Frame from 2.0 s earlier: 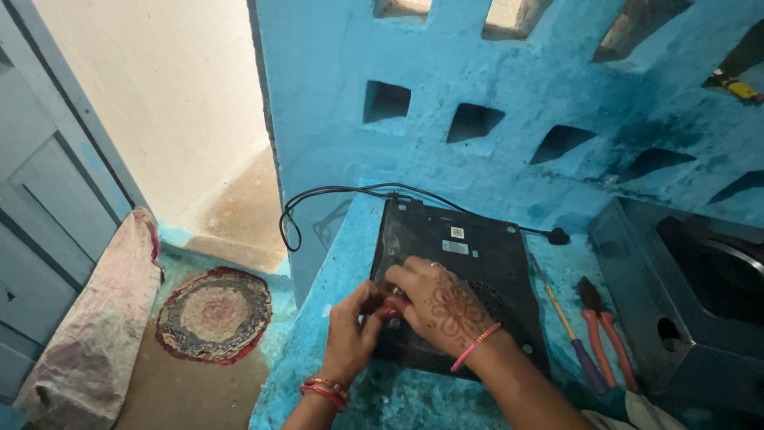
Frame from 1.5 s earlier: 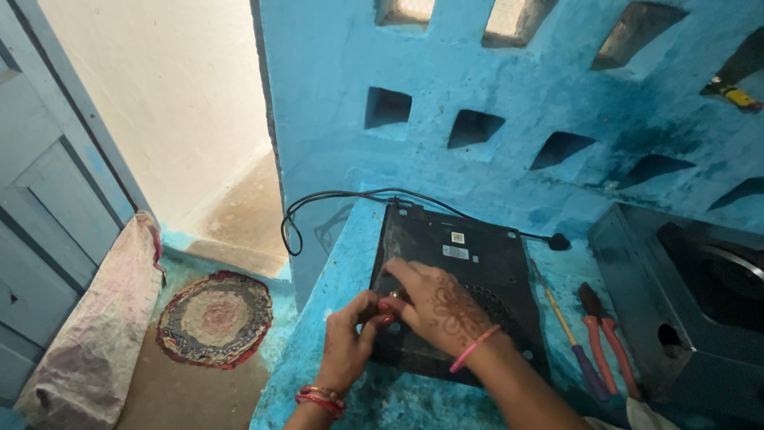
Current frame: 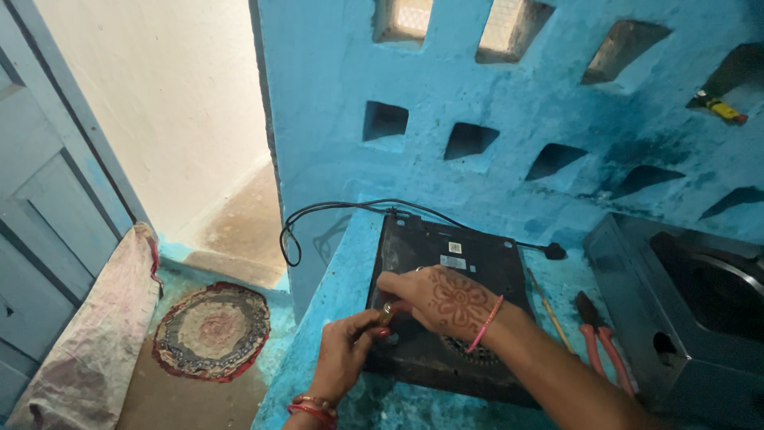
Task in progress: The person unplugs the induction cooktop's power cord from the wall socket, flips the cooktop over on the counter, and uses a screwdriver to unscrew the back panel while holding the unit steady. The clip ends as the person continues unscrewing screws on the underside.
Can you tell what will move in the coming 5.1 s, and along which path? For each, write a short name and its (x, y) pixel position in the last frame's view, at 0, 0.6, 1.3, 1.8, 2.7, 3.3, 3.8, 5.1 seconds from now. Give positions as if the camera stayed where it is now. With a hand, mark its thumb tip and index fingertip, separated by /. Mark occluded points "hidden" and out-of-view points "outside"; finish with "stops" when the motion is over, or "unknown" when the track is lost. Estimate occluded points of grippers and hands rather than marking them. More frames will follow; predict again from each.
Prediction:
right hand: (398, 311)/(396, 294) (386, 314)/(393, 297) (399, 305)/(388, 292) (397, 306)/(396, 299) (391, 297)/(400, 290) (394, 297)/(398, 289) (401, 292)/(403, 283) (389, 296)/(397, 280)

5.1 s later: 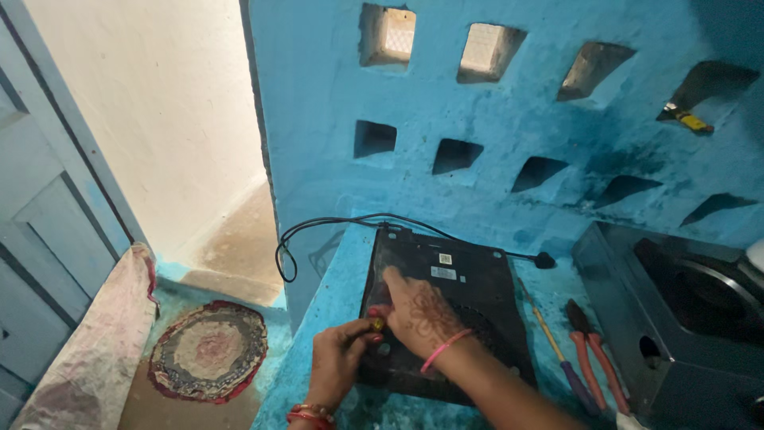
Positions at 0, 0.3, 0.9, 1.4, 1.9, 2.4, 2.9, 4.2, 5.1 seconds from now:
left hand: (370, 337)/(376, 323) (371, 341)/(377, 324) (361, 342)/(364, 330) (367, 347)/(364, 330) (356, 345)/(363, 329) (359, 345)/(365, 330) (353, 345)/(362, 328) (362, 345)/(361, 320) (362, 349)/(366, 324)
right hand: (380, 307)/(388, 291) (380, 324)/(373, 317) (378, 334)/(373, 307) (365, 335)/(373, 318) (365, 335)/(373, 316) (362, 337)/(374, 316) (365, 335)/(373, 321) (358, 332)/(371, 322) (365, 338)/(375, 319)

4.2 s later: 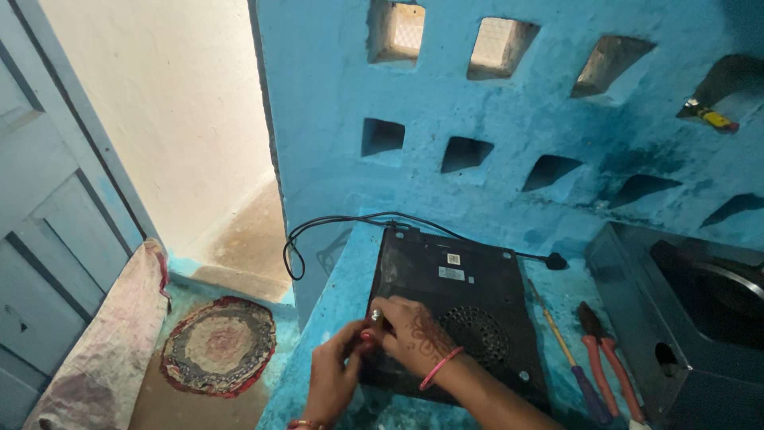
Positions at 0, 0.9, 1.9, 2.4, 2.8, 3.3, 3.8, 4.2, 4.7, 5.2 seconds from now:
yellow-handled screwdriver: (376, 322) (380, 326) (372, 331) (366, 335) (371, 334) (371, 336) (371, 331) stops
left hand: (369, 345)/(367, 320) (369, 350)/(373, 324) (367, 350)/(371, 331) (366, 345)/(365, 340) (363, 349)/(368, 333) (365, 347)/(371, 340) (369, 351)/(377, 324) (369, 344)/(368, 340) (371, 346)/(375, 331) (369, 346)/(376, 333)
right hand: (364, 333)/(377, 322) (372, 339)/(382, 320) (371, 342)/(376, 325) (363, 342)/(368, 327) (362, 347)/(372, 328) (374, 340)/(362, 300) (378, 342)/(358, 305) (365, 336)/(381, 323) (376, 333)/(374, 317) (377, 325)/(369, 300)

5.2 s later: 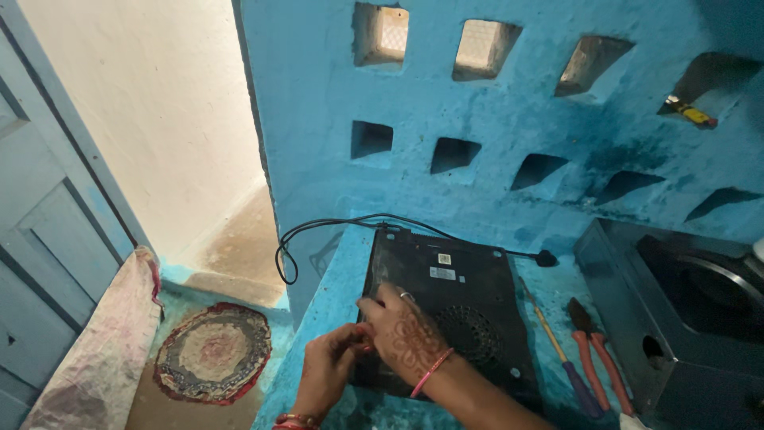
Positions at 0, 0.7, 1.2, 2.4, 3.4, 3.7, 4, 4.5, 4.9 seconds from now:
yellow-handled screwdriver: (365, 331) (365, 329) (360, 330) (359, 334) (366, 337) (360, 340) (357, 338) (358, 338) (379, 351)
left hand: (362, 348)/(368, 335) (363, 348)/(367, 342) (357, 343)/(363, 343) (356, 351)/(363, 339) (361, 348)/(363, 344) (363, 350)/(364, 340) (353, 362)/(360, 339) (361, 371)/(353, 344) (362, 378)/(354, 340)
right hand: (369, 326)/(360, 302) (362, 330)/(366, 316) (359, 339)/(360, 316) (361, 341)/(362, 327) (357, 344)/(366, 324) (359, 349)/(358, 325) (359, 346)/(351, 321) (363, 344)/(355, 326) (377, 347)/(354, 307)

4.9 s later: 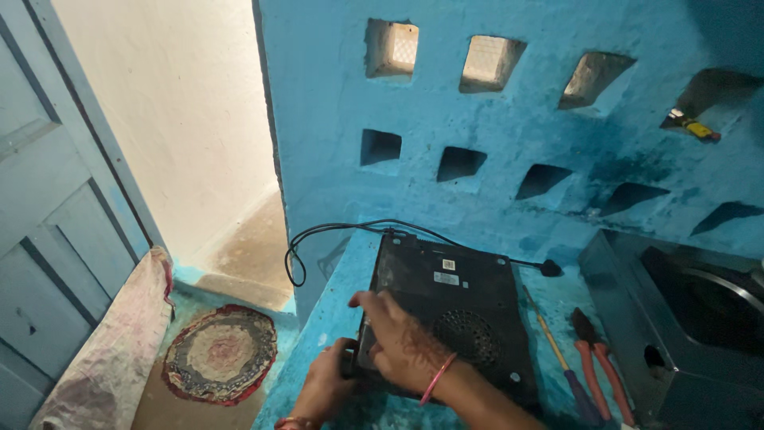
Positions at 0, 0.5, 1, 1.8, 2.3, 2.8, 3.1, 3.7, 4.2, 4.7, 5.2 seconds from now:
yellow-handled screwdriver: (381, 351) (403, 367) (422, 381) (421, 376) (411, 345) (400, 308) (458, 301) (531, 321) (553, 333) (573, 343) (564, 348)
left hand: (364, 379)/(358, 342) (356, 361)/(353, 352) (354, 368)/(358, 354) (354, 367)/(353, 360) (340, 360)/(338, 354) (399, 340)/(413, 320) (456, 353)/(464, 340) (500, 402)/(521, 367) (500, 391)/(520, 377) (507, 413)/(527, 394) (500, 407)/(519, 387)
right hand: (379, 346)/(359, 307) (359, 373)/(350, 362) (355, 389)/(361, 371) (358, 381)/(356, 367) (364, 382)/(361, 350) (411, 327)/(402, 278) (455, 309)/(455, 285) (526, 339)/(533, 328) (540, 343)/(565, 318) (558, 352)/(576, 331) (550, 351)/(565, 343)

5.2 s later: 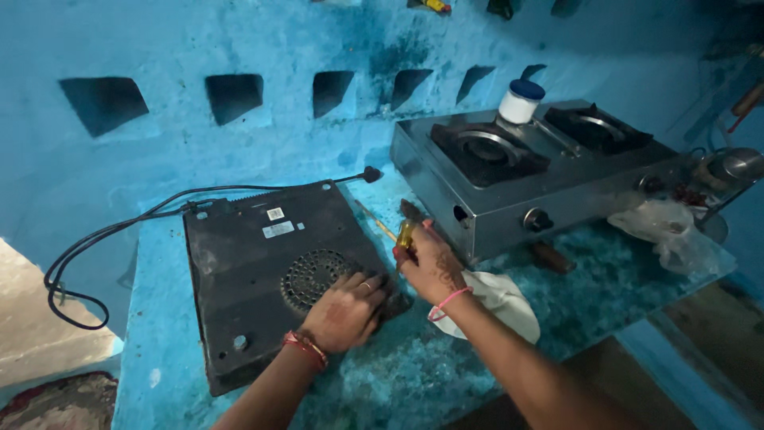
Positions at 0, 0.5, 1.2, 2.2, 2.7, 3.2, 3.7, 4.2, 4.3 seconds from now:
yellow-handled screwdriver: (405, 239) (403, 248) (392, 259) (391, 269) (388, 270) (388, 272) (389, 270) stops
left hand: (376, 315)/(384, 290) (372, 321)/(379, 295) (384, 286)/(384, 269) stops
right hand: (395, 248)/(403, 234) (396, 260)/(403, 239) (389, 277)/(392, 256) (398, 260)/(391, 254) (391, 263)/(387, 245) (393, 264)/(383, 248) (398, 262)/(377, 243) (397, 269)/(379, 244) (393, 262)/(380, 245)

